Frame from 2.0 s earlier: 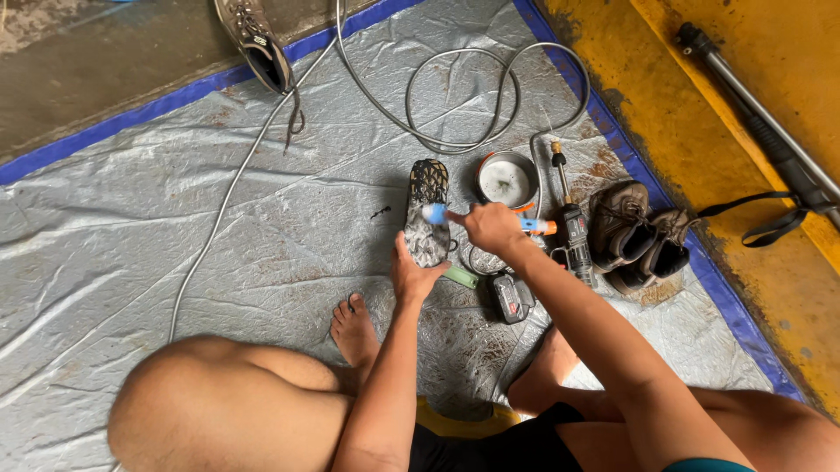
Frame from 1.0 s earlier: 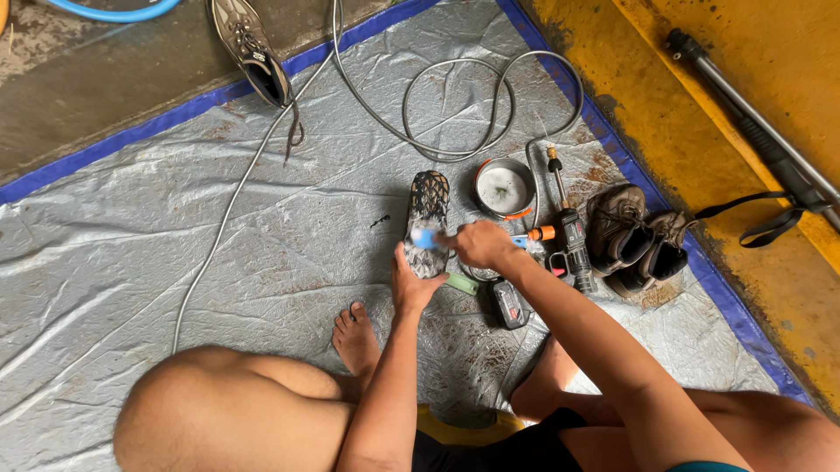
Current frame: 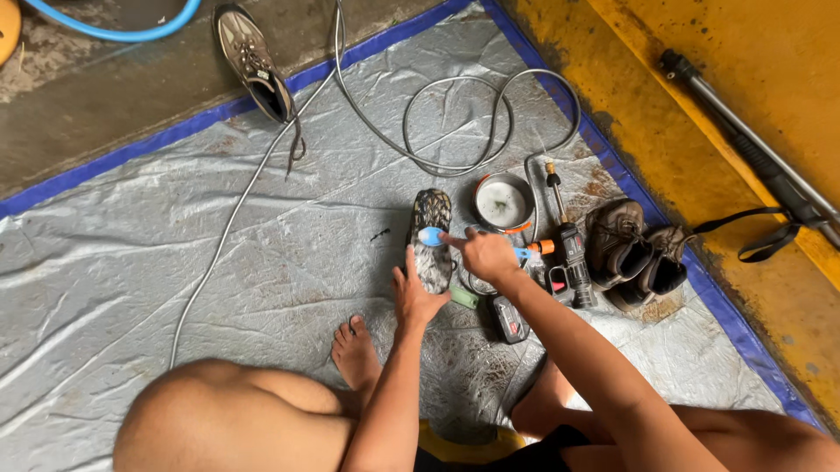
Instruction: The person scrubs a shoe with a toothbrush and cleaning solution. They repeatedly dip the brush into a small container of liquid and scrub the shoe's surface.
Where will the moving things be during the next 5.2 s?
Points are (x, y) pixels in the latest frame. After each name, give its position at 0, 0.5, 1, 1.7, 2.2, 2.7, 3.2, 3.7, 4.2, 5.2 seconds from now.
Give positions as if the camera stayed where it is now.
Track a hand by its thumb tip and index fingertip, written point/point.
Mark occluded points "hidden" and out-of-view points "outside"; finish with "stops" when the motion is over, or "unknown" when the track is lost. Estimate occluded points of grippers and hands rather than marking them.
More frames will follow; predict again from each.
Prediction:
light blue scrubbing toothbrush: (472, 245) (480, 241) (477, 238) (481, 225) (469, 232) (480, 238) (484, 243) (477, 250) (489, 229) (487, 218)
right hand: (469, 251)/(442, 238) (471, 244)/(455, 233) (442, 243)/(465, 248) (448, 231)/(469, 228) (433, 244)/(454, 238) (449, 251)/(471, 245) (449, 253)/(474, 245) (446, 263)/(468, 252) (453, 230)/(481, 229) (450, 227)/(476, 220)

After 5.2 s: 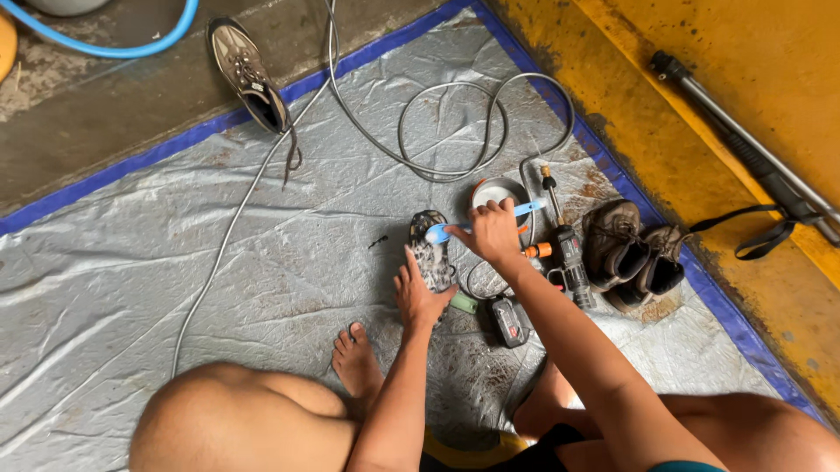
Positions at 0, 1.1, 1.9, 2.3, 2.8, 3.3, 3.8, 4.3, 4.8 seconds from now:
soapy shoe with black treaded sole: (430, 253) (432, 253) (432, 255) (432, 256) (430, 261) (431, 255) (430, 255) (433, 279) (437, 281)
light blue scrubbing toothbrush: (483, 220) (466, 235) (462, 227) (468, 218) (463, 222) (467, 229) (484, 220) (484, 254) (471, 251)
left hand: (455, 289)/(404, 248) (461, 289)/(406, 252) (462, 292)/(411, 258) (459, 293)/(407, 255) (460, 295)/(406, 258) (455, 290)/(404, 254) (454, 291)/(404, 253) (436, 259)/(432, 219) (439, 259)/(427, 223)
right hand: (447, 230)/(472, 222) (431, 247)/(454, 238) (426, 243)/(447, 232) (433, 230)/(459, 222) (426, 234)/(450, 224) (434, 247)/(457, 233) (451, 229)/(476, 221) (452, 245)/(470, 254) (445, 234)/(463, 248)

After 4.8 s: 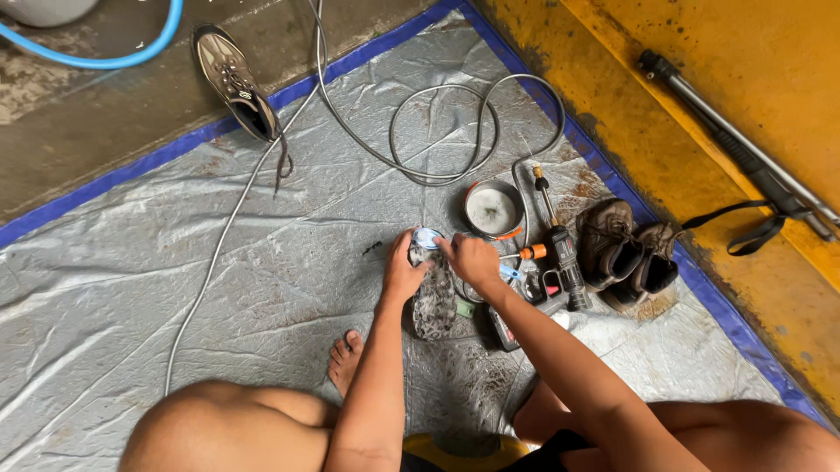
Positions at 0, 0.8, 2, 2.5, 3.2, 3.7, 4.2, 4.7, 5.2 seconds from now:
light blue scrubbing toothbrush: (463, 256) (471, 239) (472, 239) (477, 240) (469, 241) (487, 252) (487, 266) (492, 266) (479, 248)
left hand: (432, 265)/(419, 229) (434, 264)/(413, 231) (430, 262)/(412, 227) (429, 261)/(412, 227) (434, 262)/(412, 233) (430, 260)/(412, 226) (432, 263)/(415, 229) (427, 274)/(416, 228) (430, 285)/(411, 232)
right hand: (437, 239)/(456, 253) (433, 229)/(455, 237) (437, 229)/(461, 236) (441, 230)/(465, 244) (435, 229)/(456, 237) (453, 237)/(475, 254) (458, 253)/(477, 268) (460, 274)/(482, 270) (451, 243)/(471, 246)

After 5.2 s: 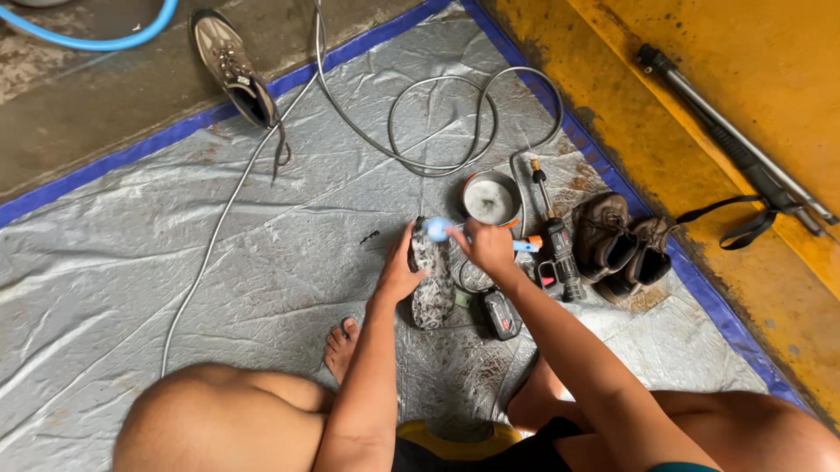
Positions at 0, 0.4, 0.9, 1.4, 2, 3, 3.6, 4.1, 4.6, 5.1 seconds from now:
light blue scrubbing toothbrush: (479, 237) (470, 244) (471, 251) (462, 268) (472, 256) (468, 281) (484, 236) (466, 246) (471, 248) (471, 252)
left hand: (429, 273)/(412, 220) (432, 282)/(410, 228) (428, 286)/(403, 232) (431, 294)/(404, 239) (432, 299)/(407, 249) (432, 299)/(406, 253) (439, 251)/(436, 214) (430, 248)/(421, 216) stops
right hand: (451, 233)/(471, 236) (439, 245)/(459, 248) (441, 256)/(462, 253) (429, 275)/(447, 268) (442, 261)/(460, 254) (436, 286)/(454, 281) (457, 240)/(473, 240) (450, 231)/(451, 222) stops

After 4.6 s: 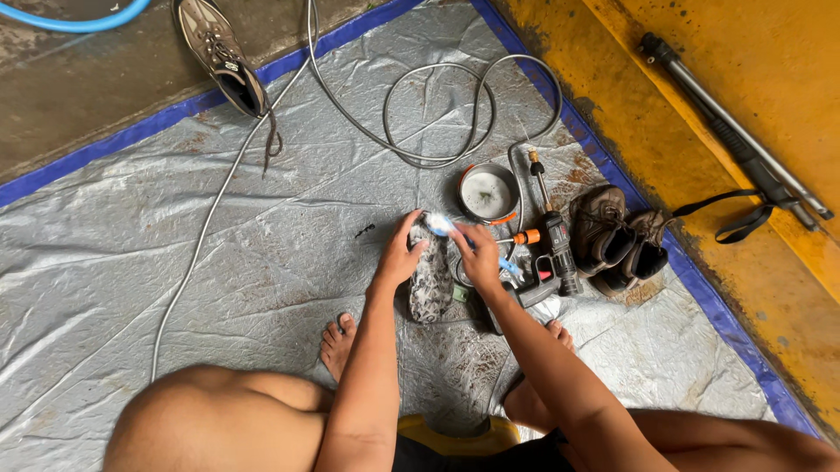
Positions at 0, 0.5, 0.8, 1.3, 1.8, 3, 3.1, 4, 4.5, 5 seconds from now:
left hand: (427, 244)/(420, 209) (424, 243)/(419, 210) (428, 243)/(417, 211) (425, 247)/(416, 210) (423, 250)/(415, 211) (415, 236)/(418, 213) (414, 235)/(417, 211) (414, 236)/(419, 210) (414, 235)/(420, 211) (406, 262)/(444, 204)
right hand: (450, 231)/(452, 224) (451, 231)/(452, 222) (443, 223)/(444, 213) (439, 229)/(438, 224) (443, 232)/(441, 229) (458, 237)/(455, 230) (448, 226)/(449, 242) (457, 225)/(455, 227) (456, 231)/(458, 221) (473, 236)/(471, 235)

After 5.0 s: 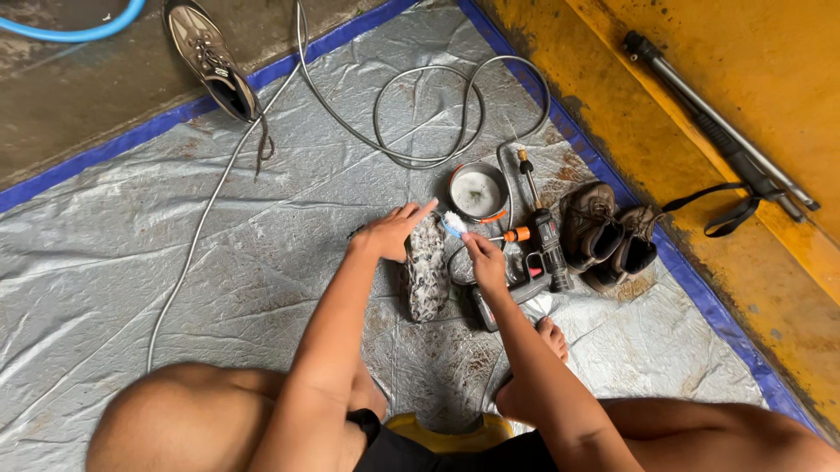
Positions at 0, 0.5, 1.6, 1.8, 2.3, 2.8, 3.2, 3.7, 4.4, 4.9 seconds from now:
soapy shoe with black treaded sole: (424, 266) (399, 250) (404, 242) stops
light blue scrubbing toothbrush: (471, 244) (449, 241) (418, 243) (414, 257) (436, 277) (426, 273) (419, 256) (421, 242) (430, 259) (435, 274)
left hand: (397, 261)/(433, 202) (374, 265)/(370, 222) (393, 272)/(372, 239) (395, 269)/(371, 238) (395, 267)/(372, 229) (394, 264)/(379, 224) stops
right hand: (463, 234)/(461, 232) (441, 234)/(436, 237) (400, 235)/(405, 227) (395, 247)/(397, 239) (417, 267)/(418, 255) (410, 261)/(414, 253) (404, 246)/(409, 239) (400, 230)/(406, 225) (413, 247)/(419, 240) (422, 261)/(429, 256)

